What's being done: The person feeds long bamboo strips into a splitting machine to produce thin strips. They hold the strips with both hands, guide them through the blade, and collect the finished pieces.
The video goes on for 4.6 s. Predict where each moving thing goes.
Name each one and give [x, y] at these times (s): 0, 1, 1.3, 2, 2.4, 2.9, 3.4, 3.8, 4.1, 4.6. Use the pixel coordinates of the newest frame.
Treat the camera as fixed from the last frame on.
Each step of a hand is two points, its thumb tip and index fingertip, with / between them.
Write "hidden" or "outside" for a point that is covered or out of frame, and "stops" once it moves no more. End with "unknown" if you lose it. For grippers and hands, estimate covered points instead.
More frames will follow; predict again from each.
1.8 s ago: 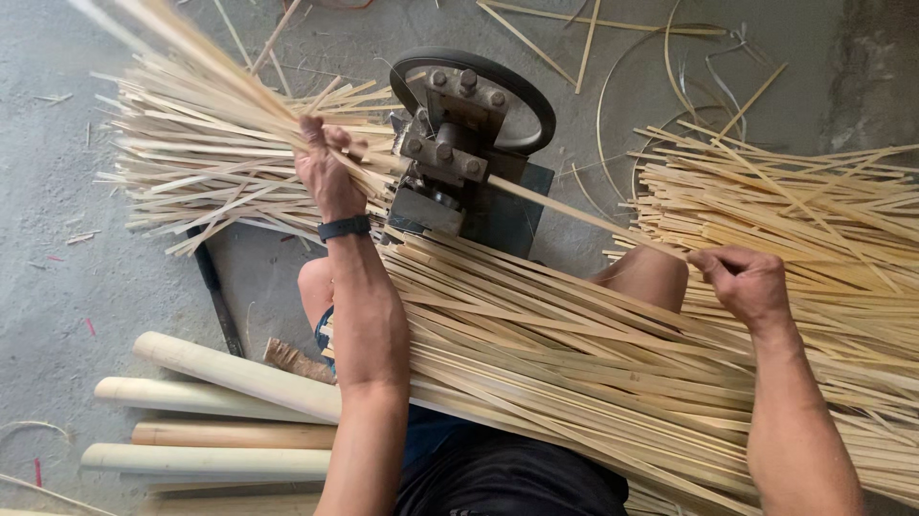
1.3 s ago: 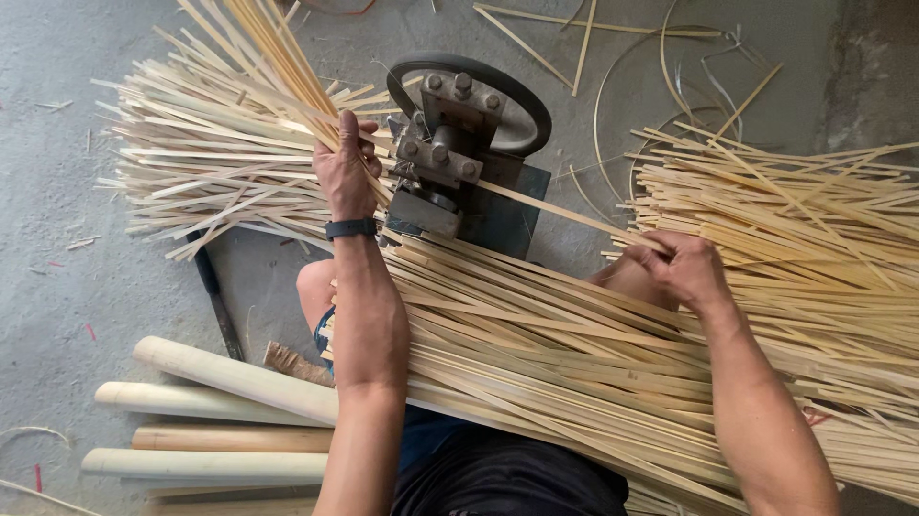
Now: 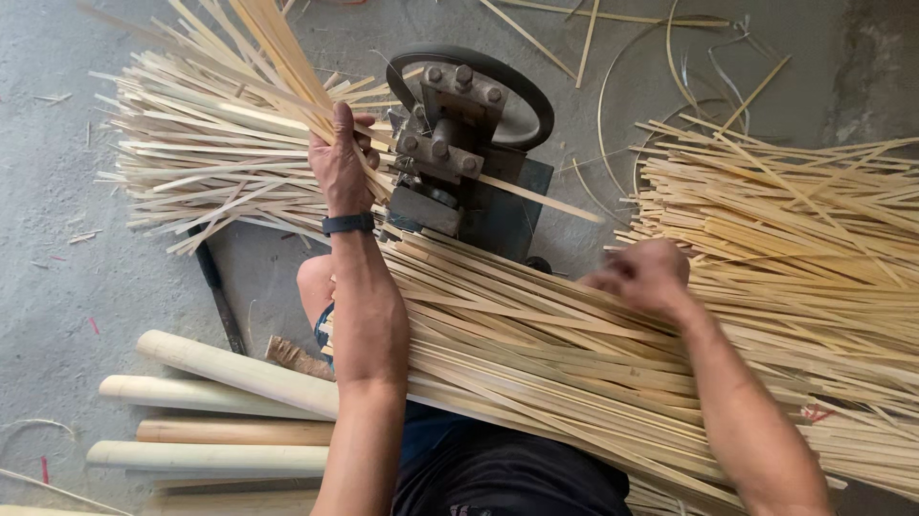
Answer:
bunch of split bamboo strips: [294, 72] [265, 78] [276, 70] [250, 75] [251, 73] [288, 74] [273, 79] [225, 89] [288, 80] [292, 77]
thin bamboo strip: hidden hidden hidden [580, 244] [575, 211] hidden hidden hidden hidden hidden
thin bamboo strip: hidden hidden hidden hidden hidden hidden [573, 275] [582, 211] [558, 208] hidden
left hand: [337, 108]/[348, 116] [328, 116]/[333, 116] [338, 111]/[337, 114] [301, 113]/[321, 115] [319, 114]/[323, 117] [341, 109]/[345, 113] [323, 109]/[330, 117] [298, 117]/[308, 121] [346, 113]/[342, 114] [346, 110]/[343, 108]
right hand: [600, 281]/[602, 266] [620, 234]/[618, 229] [597, 234]/[606, 222] [697, 273]/[698, 270] [680, 248]/[680, 246] [598, 299]/[588, 290] [641, 287]/[639, 277] [670, 250]/[676, 242] [626, 247]/[641, 227] [638, 285]/[633, 260]

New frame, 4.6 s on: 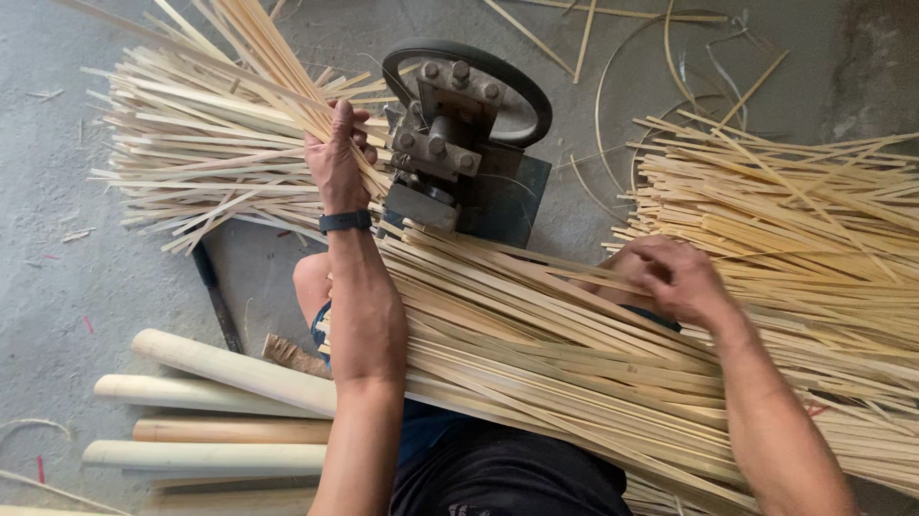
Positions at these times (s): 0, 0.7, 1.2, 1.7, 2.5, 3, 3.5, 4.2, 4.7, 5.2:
bunch of split bamboo strips: [287, 72] [249, 77] [283, 71] [270, 77] [285, 76] [290, 79] [237, 89] [292, 82] [232, 89] [294, 81]
thin bamboo strip: [560, 265] [584, 211] hidden hidden hidden hidden hidden hidden hidden hidden
thin bamboo strip: hidden hidden hidden [604, 260] [567, 206] hidden hidden hidden hidden hidden
thin bamboo strip: hidden hidden hidden hidden hidden [553, 261] [584, 209] hidden hidden hidden
thin bamboo strip: hidden hidden hidden hidden hidden hidden hidden [571, 265] [556, 200] hidden
left hand: [341, 105]/[339, 103] [319, 112]/[322, 112] [339, 105]/[345, 112] [321, 104]/[329, 116] [353, 115]/[335, 106] [345, 108]/[342, 103] [310, 111]/[321, 123] [347, 108]/[339, 102] [303, 112]/[312, 112] [353, 107]/[344, 105]
right hand: [636, 281]/[631, 256] [689, 253]/[690, 244] [633, 262]/[656, 232] [701, 276]/[713, 272] [659, 242]/[665, 237] [622, 284]/[621, 277] [682, 250]/[687, 242] [618, 296]/[612, 290] [610, 223]/[607, 217] [576, 280]/[566, 267]

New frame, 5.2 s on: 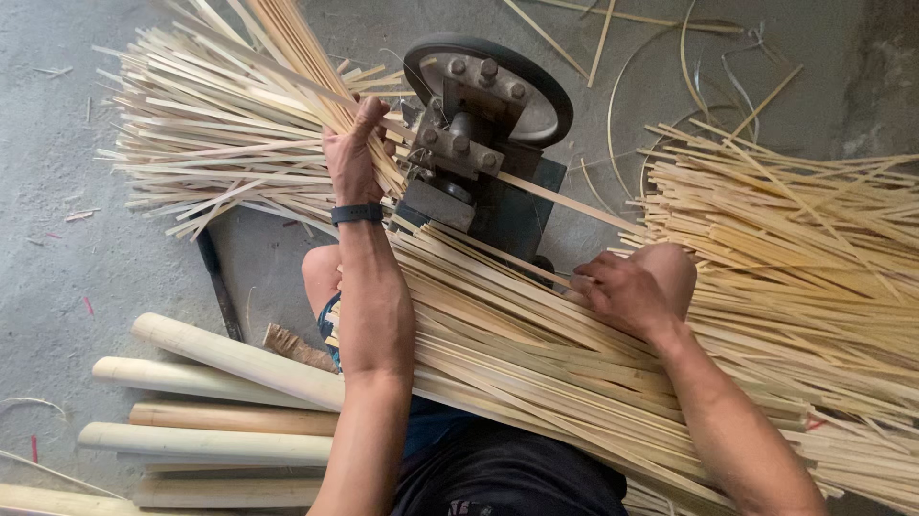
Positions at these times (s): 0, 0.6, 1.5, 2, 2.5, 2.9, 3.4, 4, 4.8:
bunch of split bamboo strips: [313, 72] [272, 73] [306, 82] [268, 85] [291, 77] [301, 81] [282, 87] [296, 82] [308, 84]
thin bamboo strip: [531, 267] [593, 208] hidden hidden hidden hidden hidden hidden hidden
thin bamboo strip: hidden hidden hidden [569, 267] [576, 203] hidden hidden hidden hidden
left hand: [371, 101]/[361, 98] [321, 102]/[336, 108] [366, 102]/[360, 96] [328, 104]/[341, 108] [357, 103]/[351, 96] [367, 105]/[350, 90] [334, 105]/[338, 95] [363, 109]/[346, 97] [366, 110]/[353, 94]
right hand: [583, 284]/[573, 271] [681, 246]/[680, 241] [589, 304]/[588, 302] [656, 289]/[651, 282] [651, 235]/[654, 230] [616, 272]/[627, 249] [604, 322]/[603, 308] [642, 236]/[638, 227] [637, 279]/[632, 272]

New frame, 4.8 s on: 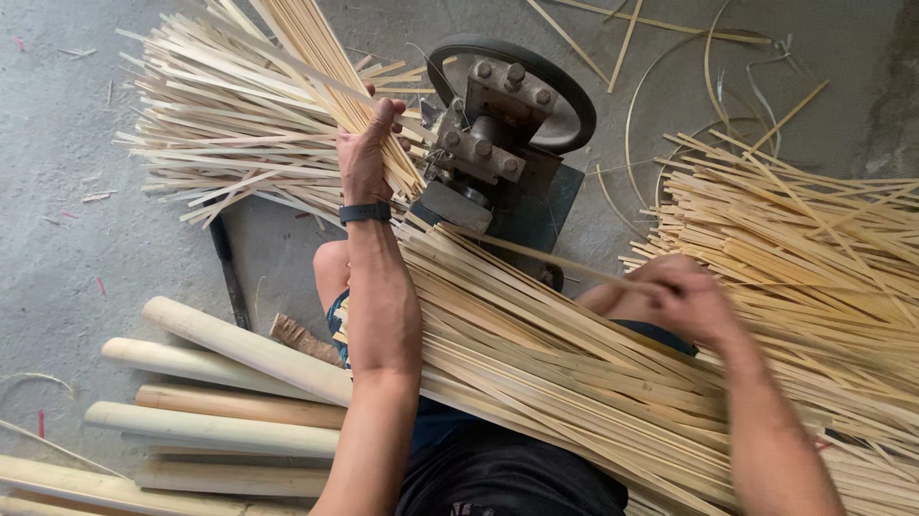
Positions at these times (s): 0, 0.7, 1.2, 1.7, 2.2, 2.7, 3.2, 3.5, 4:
bunch of split bamboo strips: [327, 75] [306, 70] [330, 77] [302, 73] [302, 71] [315, 68] [268, 72] [288, 72] [306, 62]
thin bamboo strip: [582, 268] [578, 211] hidden hidden hidden hidden hidden hidden hidden
thin bamboo strip: hidden hidden hidden [590, 245] [578, 208] hidden hidden hidden hidden
thin bamboo strip: hidden hidden hidden hidden hidden hidden [620, 226] [592, 212] hidden
left hand: [384, 103]/[372, 86] [381, 109]/[357, 93] [383, 103]/[377, 97] [360, 97]/[361, 101] [372, 106]/[363, 91] [384, 105]/[375, 96] [341, 97]/[347, 97] [365, 108]/[355, 104] [388, 106]/[365, 90]
right hand: [647, 287]/[642, 280] [644, 250]/[653, 240] [585, 317]/[576, 311] [660, 282]/[656, 273] [630, 246]/[644, 234] [623, 299]/[626, 289] [729, 277]/[730, 276] [665, 247]/[671, 247] [616, 277]/[619, 273]

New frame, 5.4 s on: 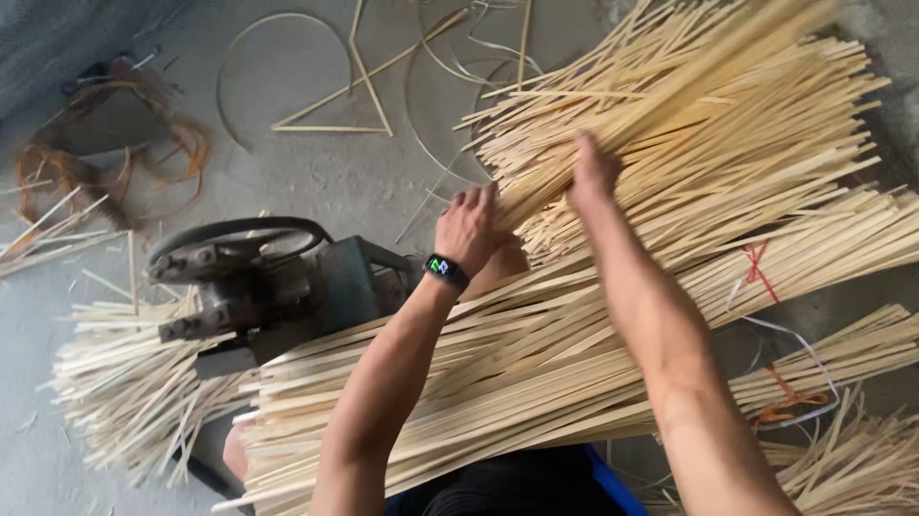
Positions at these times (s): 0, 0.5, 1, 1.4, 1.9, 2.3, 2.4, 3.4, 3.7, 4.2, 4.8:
large bundle of long bamboo strips: [503, 376] [486, 365] [465, 351] [462, 362] [421, 364] [408, 362] [400, 373] stops
small bunch of split bamboo strips: hidden hidden hidden hidden hidden hidden hidden [79, 347] [65, 347] [49, 363] [57, 354]
thin bamboo strip: hidden hidden hidden hidden hidden hidden hidden hidden hidden [363, 306] [300, 276]
left hand: [515, 242]/[491, 184] [425, 337]/[387, 277] [389, 455]/[389, 387] [367, 403]/[362, 343] [355, 410]/[297, 378] [156, 419]/[125, 421] [150, 413]/[126, 411] [83, 328]/[111, 314] [73, 333]/[99, 313] [40, 363]/[54, 333] [71, 337]/[101, 332]
right hand: [580, 133]/[593, 147] [485, 178]/[487, 172] [429, 358]/[407, 295] [414, 358]/[394, 306] [397, 386]/[364, 317] [376, 361]/[364, 333] [372, 356]/[364, 338] [351, 274]/[350, 250] [388, 330]/[387, 316] [415, 283]/[419, 274] [342, 292]/[342, 276]

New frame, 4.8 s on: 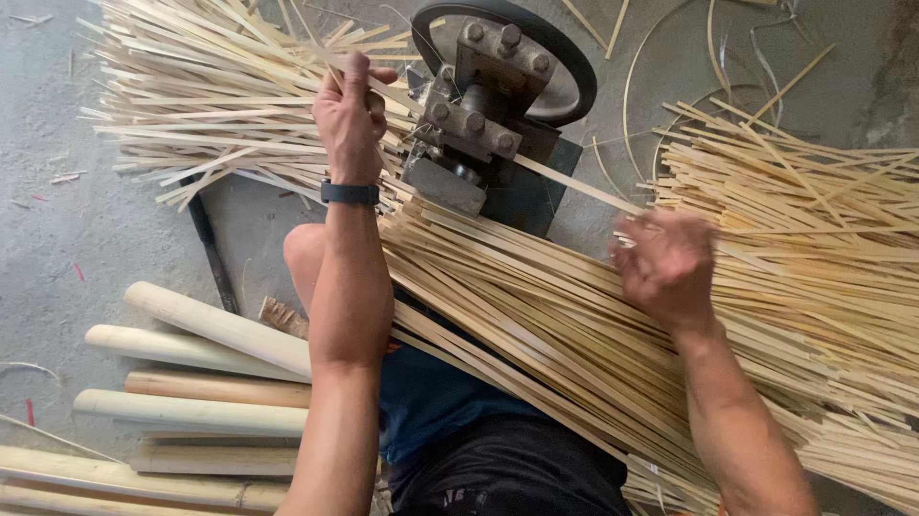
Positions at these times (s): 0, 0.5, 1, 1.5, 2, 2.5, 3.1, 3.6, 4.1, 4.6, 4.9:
small bunch of split bamboo strips: [323, 57] [314, 52] [309, 58] [331, 53] [298, 54] [323, 56] [306, 51] [280, 64] [320, 61] [313, 53] [281, 60]
thin bamboo strip: hidden [555, 252] [578, 189] hidden hidden hidden hidden hidden hidden hidden hidden
thin bamboo strip: hidden hidden hidden hidden [581, 227] [575, 184] hidden hidden hidden hidden hidden
thin bamboo strip: hidden hidden hidden hidden hidden hidden hidden [611, 200] [580, 190] hidden hidden
thin bamboo strip: hidden hidden hidden hidden hidden hidden hidden hidden hidden [589, 224] [574, 189]
left hand: [354, 55]/[367, 71] [329, 50]/[356, 57] [321, 57]/[343, 58] [352, 52]/[374, 73] [298, 55]/[330, 50] [343, 54]/[357, 66] [321, 55]/[344, 60] [282, 64]/[314, 61] [346, 57]/[362, 73] [336, 52]/[358, 65] [288, 61]/[323, 65]
right hand: [609, 234]/[617, 219] [652, 279]/[649, 269] [636, 219]/[640, 214] [611, 284]/[620, 271] [659, 270]/[646, 270] [617, 220]/[628, 203] [639, 266]/[641, 268] [676, 249]/[682, 234] [597, 246]/[601, 235] [673, 262]/[667, 253] [634, 227]/[632, 212]

